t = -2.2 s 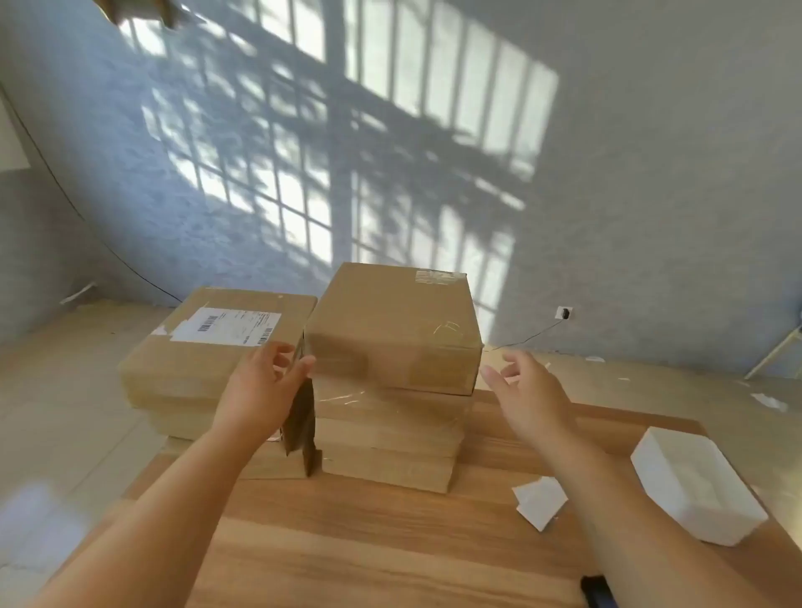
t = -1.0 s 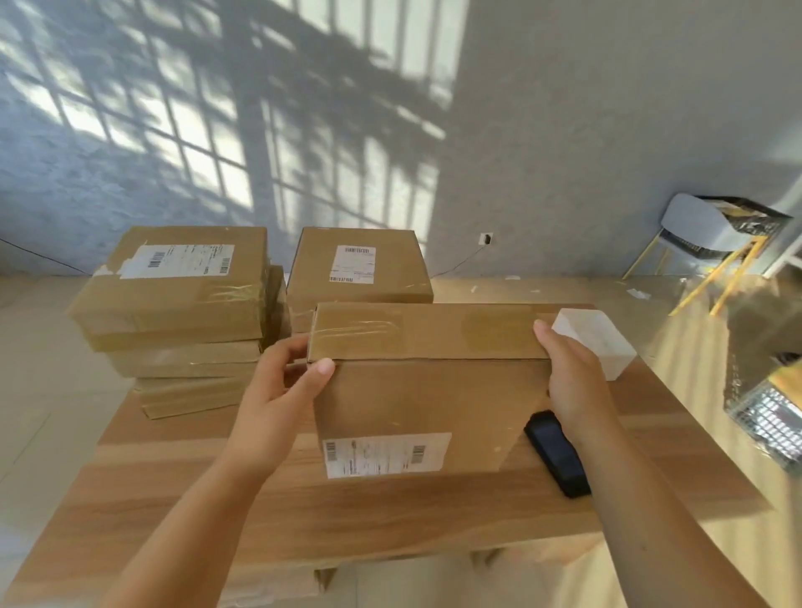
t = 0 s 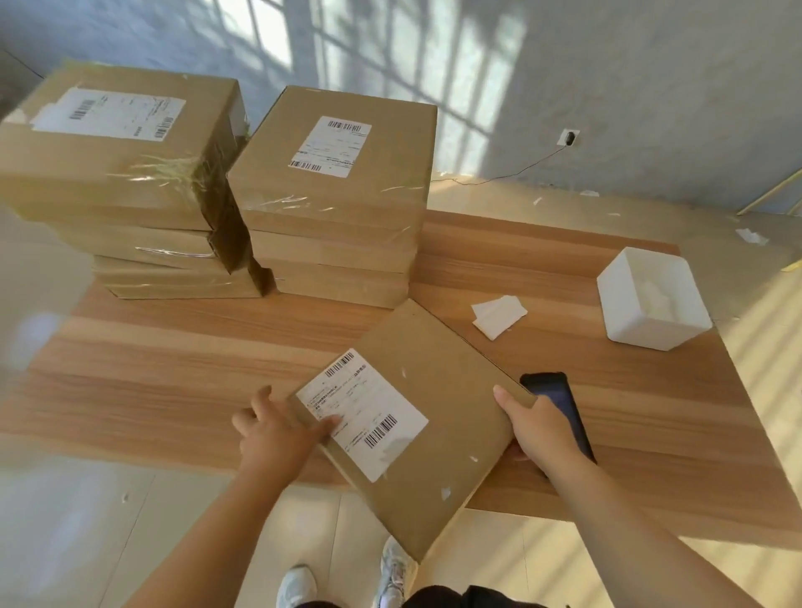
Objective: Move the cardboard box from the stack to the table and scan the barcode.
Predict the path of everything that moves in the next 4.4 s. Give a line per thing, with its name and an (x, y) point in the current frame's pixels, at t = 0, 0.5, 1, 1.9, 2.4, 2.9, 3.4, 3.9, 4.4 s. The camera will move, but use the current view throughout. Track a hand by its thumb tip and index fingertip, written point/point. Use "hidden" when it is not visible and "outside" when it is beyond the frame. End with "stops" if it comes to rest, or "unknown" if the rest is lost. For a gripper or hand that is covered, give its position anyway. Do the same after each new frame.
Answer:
cardboard box with large corner shipping label: (411, 424) (396, 413) (397, 413) (396, 414) (385, 414) (383, 416) (389, 416) (391, 405) (390, 408)
black handheld barcode scanner: (559, 416) (559, 416) (557, 417) (491, 375) (445, 441) (452, 428) (578, 461) (588, 426) (588, 436)
left hand: (333, 417)/(265, 389) (336, 390)/(320, 363) (410, 407)/(392, 374) (339, 436)/(311, 394) (335, 451)/(310, 387) (333, 435)/(314, 386) (419, 407)/(415, 376) (450, 370)/(432, 334) (446, 354)/(424, 343)
right hand: (493, 384)/(522, 401) (481, 413)/(499, 437) (520, 434)/(586, 413) (473, 421)/(500, 349) (472, 490)/(464, 423) (459, 479)/(468, 412) (547, 485)/(581, 469) (556, 436)/(613, 420) (534, 350)/(552, 337)

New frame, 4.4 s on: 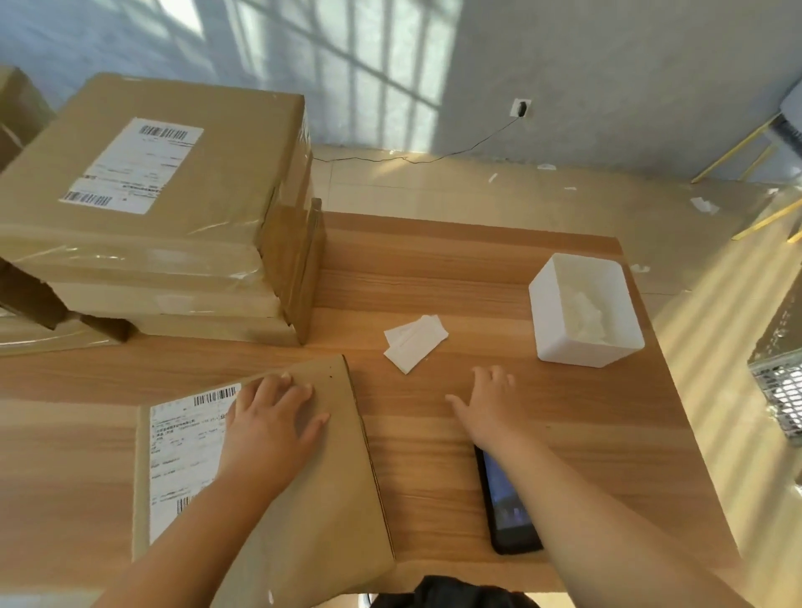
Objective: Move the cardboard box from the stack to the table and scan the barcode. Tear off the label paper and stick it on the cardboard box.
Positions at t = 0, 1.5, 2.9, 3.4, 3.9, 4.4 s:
white adhesive label: (417, 345) (389, 397) (232, 434) (174, 460) (230, 468) (379, 441)
left hand: (328, 418)/(308, 399) (324, 396)/(325, 392) (177, 490)/(183, 503) (174, 499)/(175, 508) (149, 484)/(149, 498) (164, 458)/(159, 447)
right hand: (448, 387)/(472, 367) (408, 377)/(407, 372) (224, 479)/(221, 450) (165, 511)/(152, 506) (259, 464)/(246, 471) (417, 450)/(414, 447)

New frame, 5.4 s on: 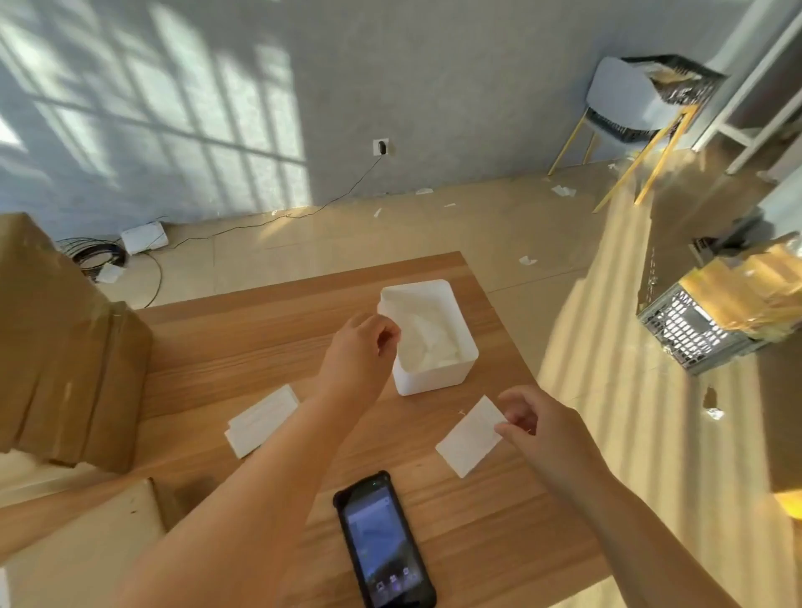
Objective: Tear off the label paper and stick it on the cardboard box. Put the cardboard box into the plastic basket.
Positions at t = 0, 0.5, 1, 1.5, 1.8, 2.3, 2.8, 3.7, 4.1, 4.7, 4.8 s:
cardboard box with large corner shipping label: (81, 558) (81, 558) (81, 558) (81, 558) (81, 558) (81, 558) (81, 558) outside outside hidden hidden
white adhesive label: (472, 436) (487, 399) (377, 451) outside outside outside outside outside outside hidden hidden
translucent label backing paper: (395, 320) (436, 332) hidden hidden hidden hidden hidden hidden hidden hidden hidden
left hand: (389, 332)/(396, 335) (433, 349)/(429, 333) (340, 474)/(336, 481) outside outside outside outside outside outside unknown
right hand: (496, 426)/(495, 406) (520, 393)/(525, 382) (414, 441)/(417, 437) outside outside outside outside outside/(199, 558) outside/(8, 606) unknown

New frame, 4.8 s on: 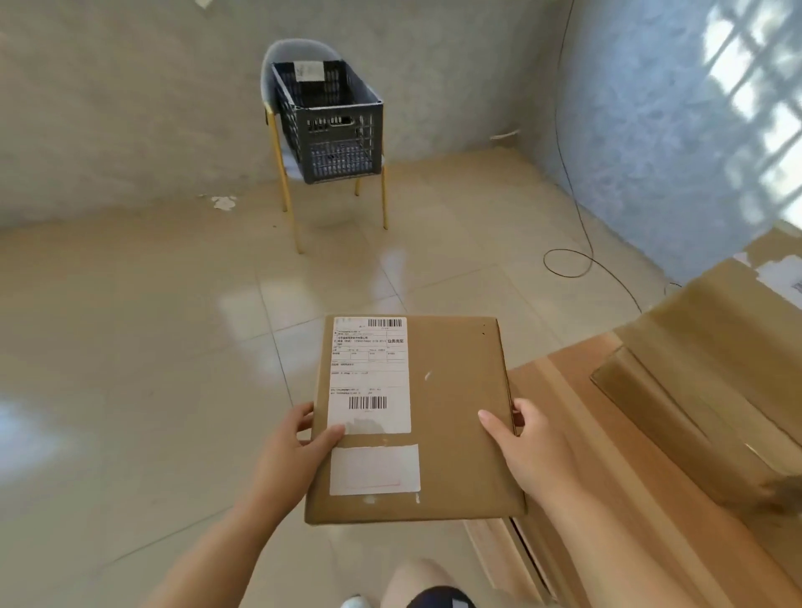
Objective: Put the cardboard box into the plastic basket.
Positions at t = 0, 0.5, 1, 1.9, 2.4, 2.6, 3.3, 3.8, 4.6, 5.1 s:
cardboard box with large corner shipping label: (415, 417) (346, 265) (305, 168) (330, 60) (325, 52) (324, 73) (322, 105) (319, 92) (318, 101) (318, 101)
white adhesive label: (375, 469) (321, 315) (291, 213) (315, 90) (315, 76) (314, 93) (312, 119) (310, 101) stops
left hand: (338, 425)/(328, 403) (286, 252)/(275, 244) (256, 149)/(247, 145) (297, 33)/(287, 22) (294, 5)/(293, 18) (289, 27)/(292, 40) (292, 73)/(287, 73) (298, 58)/(292, 61) (341, 68)/(340, 72) (373, 95)/(378, 101)
right hand: (481, 409)/(498, 400) (386, 240)/(395, 244) (335, 136)/(342, 141) (351, 37)/(360, 35) (352, 15)/(350, 31) (348, 42)/(346, 48) (338, 72)/(343, 73) (336, 52)/(340, 54) (375, 70)/(383, 77) (392, 110)/(405, 123)

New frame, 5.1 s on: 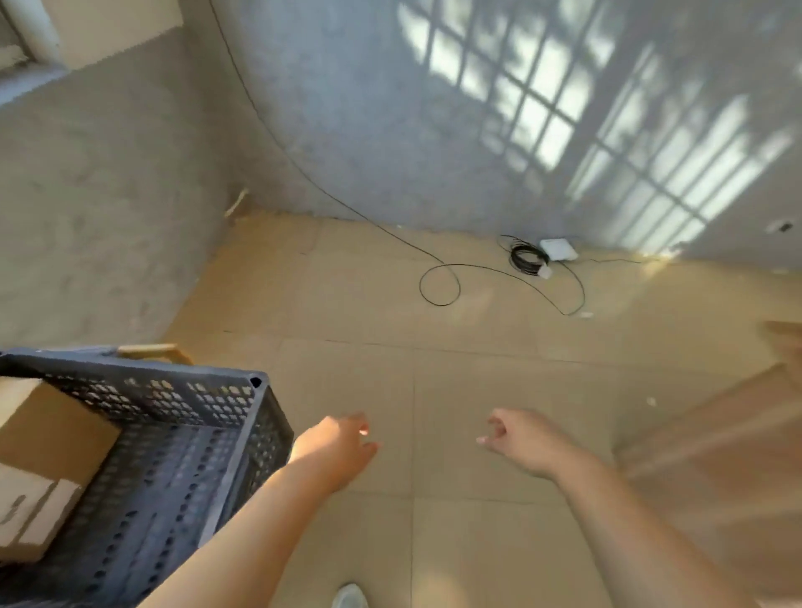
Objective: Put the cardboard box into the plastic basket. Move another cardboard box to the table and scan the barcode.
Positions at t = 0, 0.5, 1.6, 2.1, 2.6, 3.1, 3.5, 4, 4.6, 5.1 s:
left hand: (374, 437)/(368, 424) (658, 587)/(632, 555) outside outside outside outside outside outside outside outside
right hand: (475, 438)/(485, 422) outside outside outside outside outside outside outside outside outside

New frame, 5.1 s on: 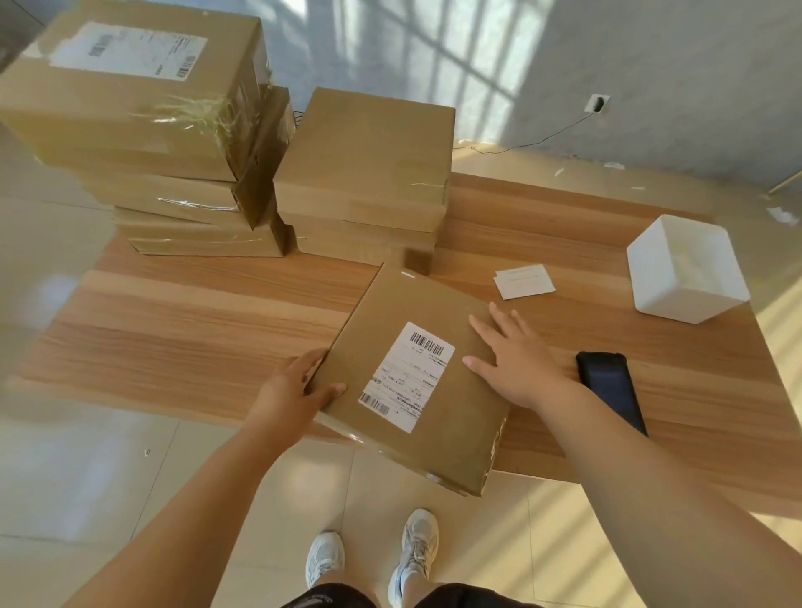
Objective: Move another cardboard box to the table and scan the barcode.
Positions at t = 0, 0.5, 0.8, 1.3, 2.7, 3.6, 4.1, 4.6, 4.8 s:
cardboard box with small central shipping label: (414, 376) (423, 363) (430, 386) (432, 380) (448, 361) stops
black handheld barcode scanner: (613, 395) (613, 395) (613, 395) (613, 395) (589, 349) (578, 412) (588, 425) (591, 425) (593, 421)
left hand: (342, 388)/(328, 349) (378, 410)/(335, 367) (365, 405)/(345, 349) (407, 386)/(391, 352) (414, 371)/(399, 342) (419, 364)/(405, 334) (420, 362)/(405, 343) stops
right hand: (464, 354)/(472, 309) (476, 397)/(489, 372) (480, 375)/(487, 324) (489, 394)/(500, 366) (559, 374)/(601, 329) (573, 458)/(583, 397) (595, 477)/(597, 406) (602, 465)/(607, 407) (607, 455)/(607, 400)

